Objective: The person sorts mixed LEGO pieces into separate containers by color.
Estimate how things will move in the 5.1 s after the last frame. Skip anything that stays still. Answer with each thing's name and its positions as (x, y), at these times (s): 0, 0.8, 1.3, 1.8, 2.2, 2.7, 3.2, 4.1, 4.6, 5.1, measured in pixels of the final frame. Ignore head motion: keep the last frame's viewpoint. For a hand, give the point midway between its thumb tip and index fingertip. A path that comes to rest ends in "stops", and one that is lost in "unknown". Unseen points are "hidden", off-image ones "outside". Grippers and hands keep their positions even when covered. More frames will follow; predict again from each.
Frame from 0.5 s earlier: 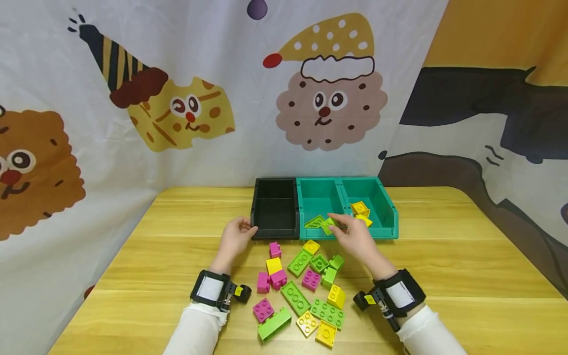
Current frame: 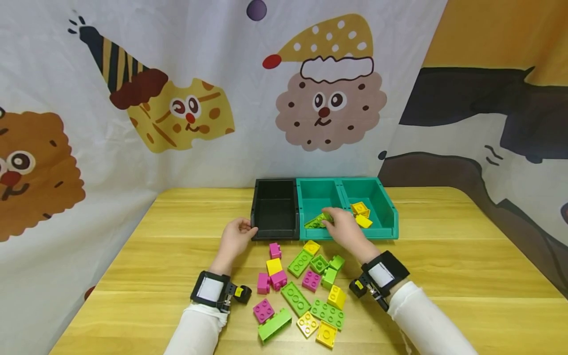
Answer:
right hand: (325, 217) (324, 220) (326, 219) (326, 216) (342, 219) (347, 231) (344, 241) (337, 265) stops

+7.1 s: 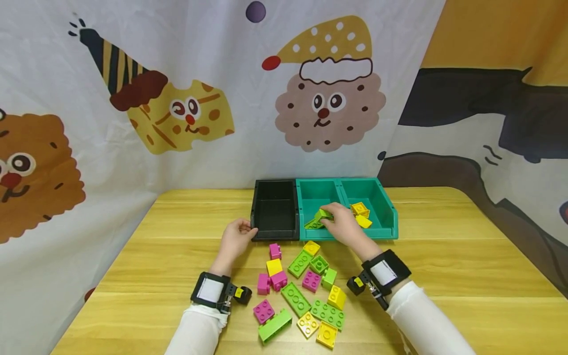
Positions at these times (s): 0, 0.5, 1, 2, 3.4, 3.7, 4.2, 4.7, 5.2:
right hand: (323, 215) (318, 217) (318, 219) (321, 213) (339, 253) (338, 270) (340, 292) (339, 304) (341, 302)

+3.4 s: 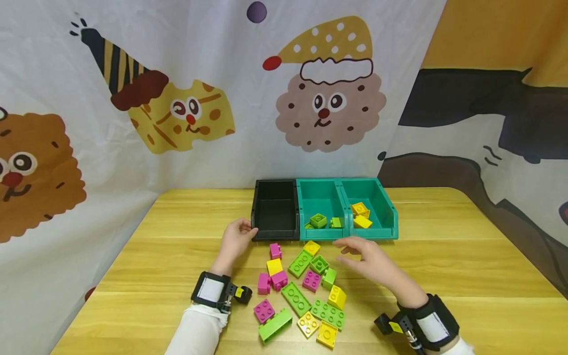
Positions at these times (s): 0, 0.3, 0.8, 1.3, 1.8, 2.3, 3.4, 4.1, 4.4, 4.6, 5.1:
yellow square brick: (337, 297) (337, 297) (337, 297) (336, 295) (335, 293) (337, 289) (359, 247) (378, 208) (376, 208) (373, 214) (373, 216)
right hand: (339, 252) (338, 270) (340, 292) (340, 304) (342, 302) (348, 294) (368, 251) (382, 212) (383, 212) (383, 218) (381, 221)

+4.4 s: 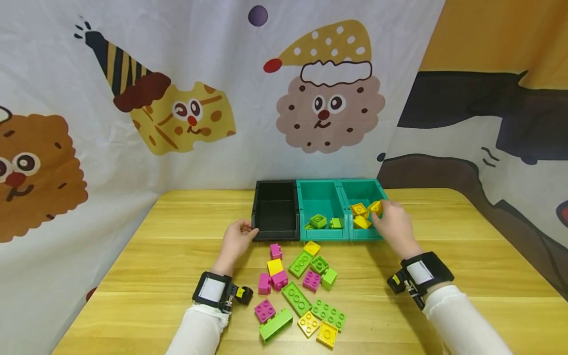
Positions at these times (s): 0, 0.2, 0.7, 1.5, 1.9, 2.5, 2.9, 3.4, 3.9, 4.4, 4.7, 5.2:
yellow square brick: (375, 208) (373, 214) (373, 216) stops
small green brick: (328, 278) (328, 278) (328, 278) (328, 278) (328, 278) (328, 278) (328, 278) (328, 278) (327, 276) (331, 275) (334, 275) (338, 267)
right hand: (382, 212) (383, 218) (380, 222) (377, 216) (366, 213) (352, 229) (339, 243) (324, 273) (324, 282) (331, 281) (333, 283) (337, 274)

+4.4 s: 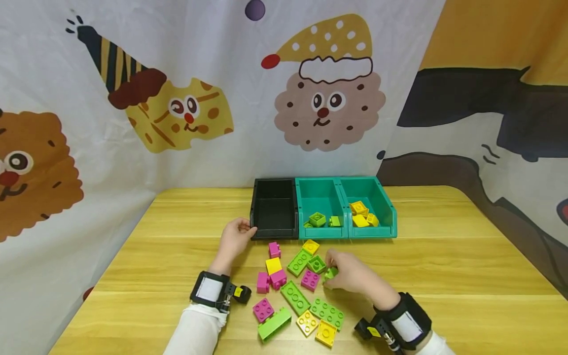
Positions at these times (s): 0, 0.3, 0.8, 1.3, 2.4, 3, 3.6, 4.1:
small green brick: (330, 274) (333, 274) (337, 266) (334, 241) (314, 212) (309, 215) stops
right hand: (330, 281) (332, 282) (336, 273) (334, 242) (313, 213) (311, 216) (313, 212) (320, 219)

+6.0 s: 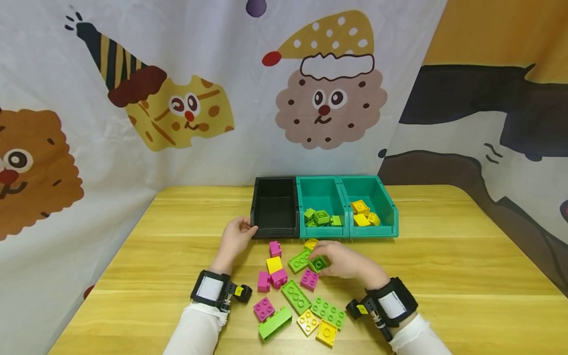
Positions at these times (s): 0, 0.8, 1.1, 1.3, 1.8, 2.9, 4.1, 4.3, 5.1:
green square brick: (319, 263) (321, 246) (322, 238) (323, 226) (326, 207) (318, 202) stops
right hand: (316, 270) (318, 248) (321, 239) (322, 227) (325, 207) (321, 200) (314, 203) (314, 212) (320, 260)

